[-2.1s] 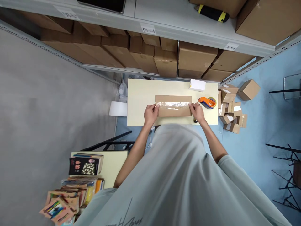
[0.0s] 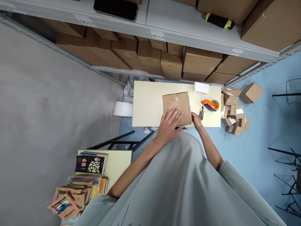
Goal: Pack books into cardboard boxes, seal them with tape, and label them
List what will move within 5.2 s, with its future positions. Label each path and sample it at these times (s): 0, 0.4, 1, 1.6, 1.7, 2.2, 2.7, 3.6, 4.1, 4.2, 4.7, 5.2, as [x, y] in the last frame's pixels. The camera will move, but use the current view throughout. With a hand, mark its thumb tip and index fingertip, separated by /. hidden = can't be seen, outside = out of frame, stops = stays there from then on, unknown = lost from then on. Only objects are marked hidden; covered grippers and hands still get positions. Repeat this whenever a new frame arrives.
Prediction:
taped cardboard box: [177, 109] [172, 106] [171, 102] [181, 116] [186, 118] [236, 132] [253, 127] [257, 109] [245, 109] [243, 108] [243, 111] [243, 111]
left hand: [184, 126]/[184, 112] [166, 119]/[158, 97] [148, 99]/[157, 108] [164, 103]/[167, 109] [170, 105]/[171, 108] [233, 122]/[223, 119] [256, 119]/[251, 115] [254, 103]/[255, 101] [244, 107]/[244, 104] [242, 109]/[242, 106] [249, 118]/[250, 119] [228, 138]/[224, 138]

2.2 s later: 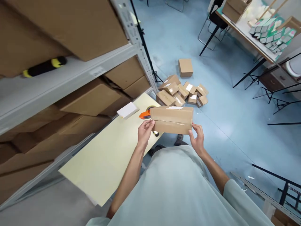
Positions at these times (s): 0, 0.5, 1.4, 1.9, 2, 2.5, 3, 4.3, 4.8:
taped cardboard box: [172, 120] [189, 97] [192, 75] [189, 80] [188, 81] [190, 83] stops
left hand: [154, 120]/[152, 121] [179, 92]/[177, 92] [183, 73]/[184, 71] [186, 80]/[185, 78] [186, 83]/[185, 81] [189, 89]/[190, 88] [166, 134]/[168, 134] outside outside
right hand: [190, 130]/[190, 126] [203, 102]/[200, 106] [198, 75]/[197, 81] [193, 84]/[192, 85] [191, 84]/[191, 85] [194, 77]/[192, 82] [167, 113]/[164, 114] outside unknown

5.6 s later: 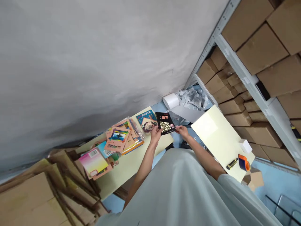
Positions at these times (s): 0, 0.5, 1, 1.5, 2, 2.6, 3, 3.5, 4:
black crossword book: [165, 123] [214, 126] [241, 140] [249, 142] [252, 145] [252, 147] [248, 149] [240, 150] [248, 153]
left hand: [163, 127]/[161, 127] [213, 131]/[209, 127] [248, 144]/[240, 138] [256, 146]/[250, 140] [260, 151]/[254, 144] [260, 154]/[254, 147] [265, 155]/[256, 150] [259, 150]/[255, 150] [264, 154]/[253, 147]
right hand: [173, 127]/[176, 128] [225, 136]/[219, 133] [256, 152]/[248, 148] [265, 156]/[257, 153] [268, 160]/[261, 157] [269, 161]/[259, 158] [264, 160]/[252, 152] [265, 162]/[253, 153] [263, 160]/[249, 155]

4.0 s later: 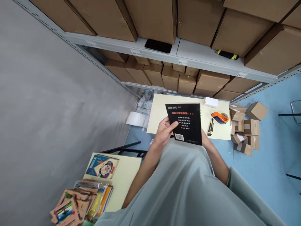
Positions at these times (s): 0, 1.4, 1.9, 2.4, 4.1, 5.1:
black crossword book: [185, 124] [196, 119] [194, 120] [193, 116] [193, 119] [187, 123]
left hand: [179, 122]/[178, 117] [204, 138]/[205, 128] [199, 128]/[196, 123] [181, 117]/[178, 119] [180, 123]/[178, 128] [185, 127]/[182, 126]

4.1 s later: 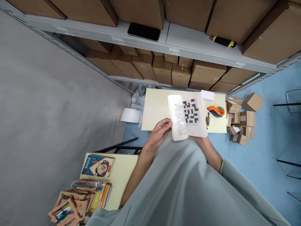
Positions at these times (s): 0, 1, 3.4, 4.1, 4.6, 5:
black crossword book: [187, 116] [181, 121] [184, 116] [182, 119] [178, 115] [178, 114]
left hand: [172, 122]/[171, 126] [178, 126]/[176, 124] [178, 120]/[178, 117] [169, 119]/[170, 121] [169, 119]/[167, 115] [170, 119]/[168, 113]
right hand: [196, 114]/[184, 114] [183, 118]/[183, 111] unknown

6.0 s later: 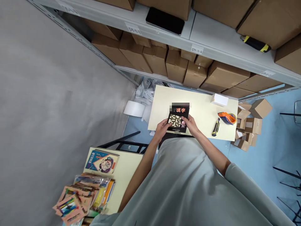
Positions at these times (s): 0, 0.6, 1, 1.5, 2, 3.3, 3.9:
black crossword book: [178, 117] [163, 96] stops
translucent white wrapping sheet: [157, 114] [157, 114] [157, 114] [163, 115] [167, 119] [187, 118] [179, 116]
left hand: [171, 123]/[172, 119] [157, 102]/[157, 98] [152, 114]/[152, 110] [153, 119]/[155, 119] [159, 124]/[161, 125] [172, 121]/[173, 117] [150, 120]/[150, 120]
right hand: [181, 116]/[182, 117] [166, 100]/[167, 99] [176, 111]/[178, 110] [172, 117]/[171, 118] [180, 122]/[180, 123] [206, 120]/[208, 119] [206, 120]/[208, 118]

